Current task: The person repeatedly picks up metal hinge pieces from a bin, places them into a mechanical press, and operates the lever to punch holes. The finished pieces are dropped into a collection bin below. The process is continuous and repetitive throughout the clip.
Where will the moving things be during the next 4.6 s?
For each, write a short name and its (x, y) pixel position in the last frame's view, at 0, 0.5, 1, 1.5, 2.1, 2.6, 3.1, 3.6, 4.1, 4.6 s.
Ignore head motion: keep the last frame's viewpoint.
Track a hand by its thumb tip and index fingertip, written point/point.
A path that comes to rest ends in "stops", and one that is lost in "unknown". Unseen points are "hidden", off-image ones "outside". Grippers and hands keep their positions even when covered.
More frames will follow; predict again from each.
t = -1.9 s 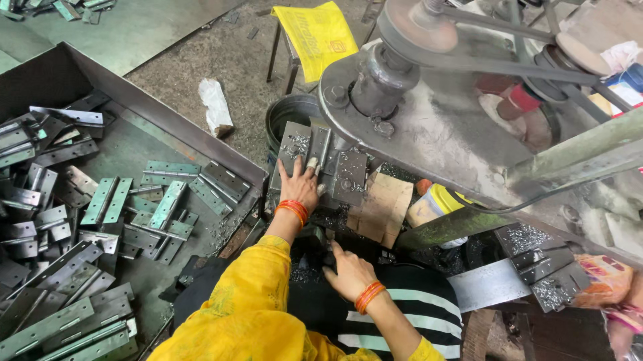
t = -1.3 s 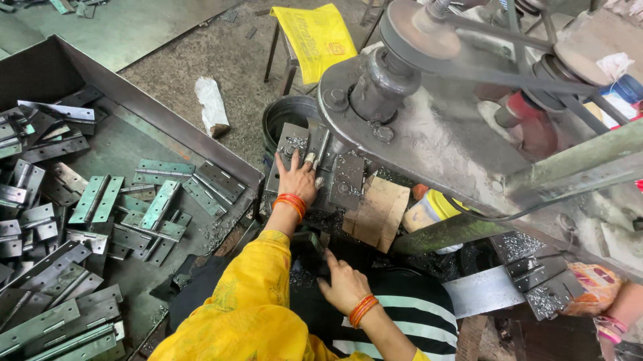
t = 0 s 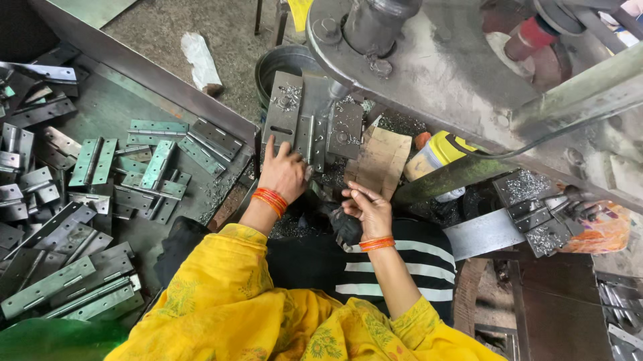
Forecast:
metal lever with black grip: (328, 204) (328, 204) (328, 204) (328, 204) (328, 204) (316, 218) (319, 213) (316, 220) (317, 218) (317, 210)
steel hinge: (310, 141) (308, 145) (321, 157) (322, 150) (305, 141) (308, 133) (309, 134) (307, 134) (309, 121) (310, 115)
left hand: (304, 174)/(301, 165) (301, 172)/(300, 160) (297, 157)/(292, 148) (295, 149)/(289, 122) (305, 178)/(305, 158) (301, 168)/(311, 148) (302, 162)/(305, 149) (304, 160)/(302, 146) (305, 148)/(303, 138) (306, 143)/(306, 136)
right hand: (354, 190)/(351, 182) (363, 188)/(372, 203) (362, 181)/(357, 173) (338, 161)/(334, 146) (327, 201)/(325, 176) (317, 249)/(321, 226) (323, 240)/(326, 217) (318, 250)/(317, 229) (316, 250)/(318, 225) (321, 229)/(324, 211)

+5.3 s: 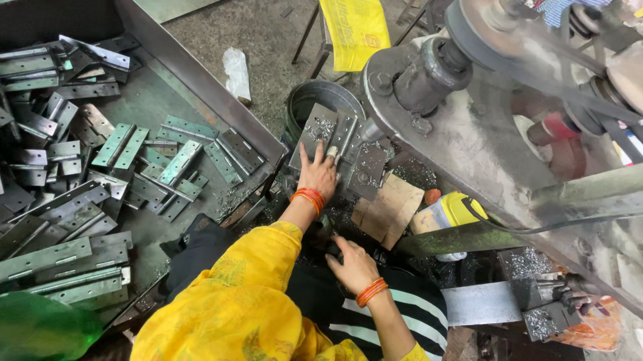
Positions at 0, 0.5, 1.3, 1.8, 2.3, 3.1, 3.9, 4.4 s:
metal lever with black grip: (331, 240) (323, 249) (329, 234) (328, 229) (327, 230) (324, 230) (316, 254) (321, 242)
steel hinge: (181, 162) (181, 162) (185, 159) (180, 156) (182, 154) (339, 169) (346, 159) (336, 158)
left hand: (336, 175)/(333, 161) (335, 171)/(334, 158) (197, 164)/(192, 156) (175, 170)/(170, 163) (180, 171)/(173, 160) (325, 211)/(328, 183) (317, 198)/(327, 181) (313, 180)/(314, 168)
right hand: (328, 260)/(335, 241) (317, 281)/(320, 260) (328, 259)/(331, 241) (324, 260)/(328, 241) (321, 261)/(325, 242) (321, 259)/(326, 240) (307, 284)/(314, 261) (314, 274)/(321, 254)

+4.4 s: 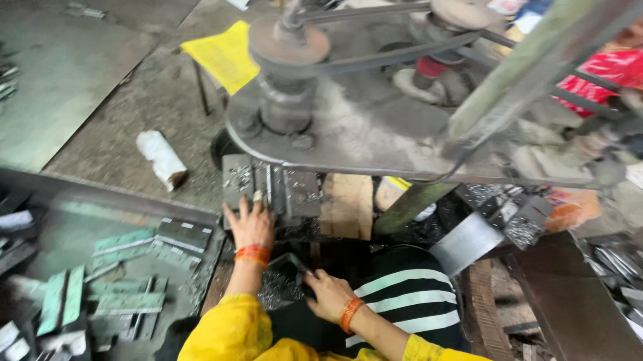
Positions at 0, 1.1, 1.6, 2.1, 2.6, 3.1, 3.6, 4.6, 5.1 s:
metal lever with black grip: (301, 269) (300, 261) (308, 275) (305, 266) (302, 265) (304, 254) (309, 255) (309, 255) (311, 272)
steel hinge: (268, 191) (272, 179) (274, 174) (271, 164) (272, 165) (277, 203) (276, 212) (281, 197) (277, 195)
left hand: (266, 216)/(263, 204) (275, 208)/(273, 198) (282, 206)/(277, 193) (277, 193)/(271, 183) (278, 195)/(272, 185) (276, 236)/(274, 224) (269, 224)/(267, 209) (283, 230)/(278, 213) (282, 220)/(275, 207)
right hand: (308, 302)/(307, 280) (309, 292)/(307, 272) (312, 308)/(309, 288) (314, 300)/(311, 278) (311, 293)/(308, 274) (308, 277)/(309, 260) (318, 248)/(320, 231) (308, 261)/(303, 239) (317, 304)/(310, 281)

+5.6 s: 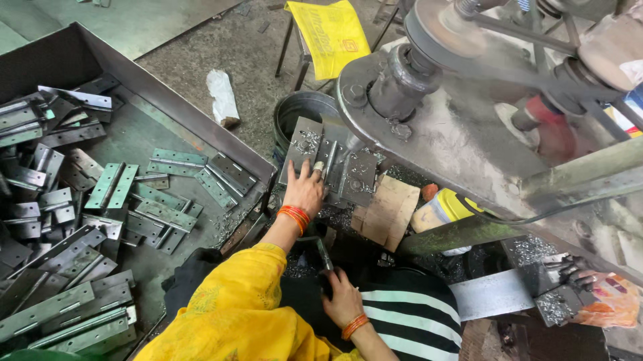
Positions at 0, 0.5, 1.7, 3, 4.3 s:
metal lever with black grip: (325, 261) (326, 251) (332, 246) (330, 240) (326, 242)
steel hinge: (329, 163) (331, 150) (333, 139) stops
steel hinge: (218, 189) (218, 189) (218, 189) (212, 184) (326, 171)
left hand: (320, 189)/(318, 176) (326, 175)/(324, 166) (284, 157)/(273, 141) (232, 191)/(199, 184) (316, 212)/(335, 196)
right hand: (321, 294)/(324, 270) (324, 286)/(328, 261) (332, 273)/(333, 254) (330, 267)/(332, 251) (327, 268)/(332, 250)

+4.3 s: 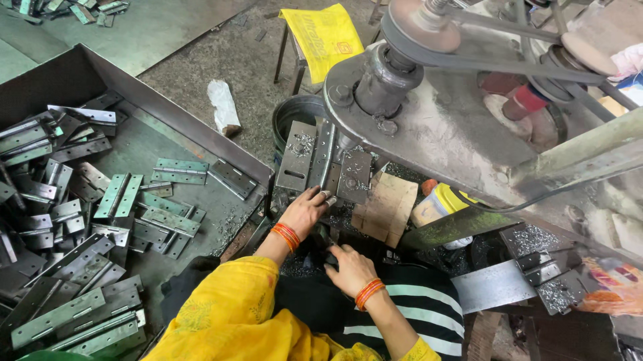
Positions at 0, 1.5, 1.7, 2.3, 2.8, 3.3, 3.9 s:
metal lever with black grip: (325, 243) (326, 249) (327, 262) (323, 260) (324, 248) (323, 252) (328, 240)
steel hinge: (323, 172) (324, 163) (326, 165) (326, 154) (325, 146) (329, 138) (325, 164)
left hand: (316, 214)/(334, 198) (317, 189)/(316, 183) (316, 191)/(317, 183) (321, 182)/(321, 173) (325, 177)/(320, 165) (323, 173)/(321, 161) (319, 200)/(314, 194)
right hand: (327, 267)/(331, 250) (328, 278)/(332, 256) (323, 292)/(327, 271) (321, 291)/(322, 269) (328, 268)/(332, 251) (320, 288)/(322, 270) (329, 264)/(331, 246)

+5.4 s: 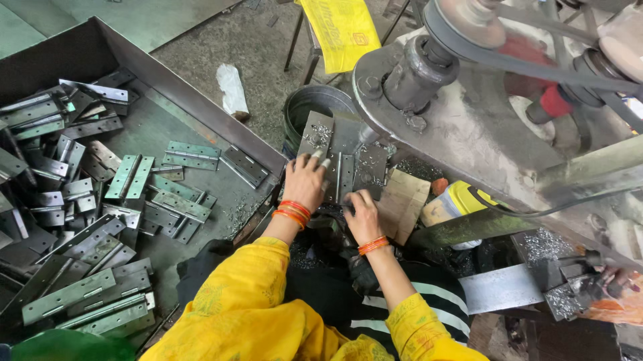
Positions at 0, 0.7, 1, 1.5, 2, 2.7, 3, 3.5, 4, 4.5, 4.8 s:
metal lever with black grip: (341, 239) (333, 244) (337, 239) (337, 249) (334, 255) (336, 254) (342, 241) (333, 252) (336, 238) stops
steel hinge: (340, 178) (333, 164) (333, 167) (337, 166) (338, 157) (345, 145) (343, 138) stops
dark steel hinge: (244, 167) (244, 167) (244, 167) (244, 167) (244, 167) (244, 167) (244, 167) (244, 167) (231, 163) (239, 160) (236, 160)
left hand: (326, 184)/(324, 163) (332, 197)/(327, 175) (333, 197)/(328, 182) (329, 195)/(327, 184) (333, 180)/(329, 170) (335, 177)/(333, 168) (337, 176)/(333, 165) (337, 169)/(335, 153) (246, 147)/(223, 142) (259, 160)/(237, 157) (257, 161)/(227, 154)
right hand: (346, 207)/(346, 196) (335, 277)/(335, 256) (338, 264)/(341, 245) (333, 280)/(334, 258) (329, 287)/(331, 265) (330, 286)/(332, 265) (342, 262)/(344, 246) (329, 284)/(330, 265) (336, 260)/(338, 245) stops

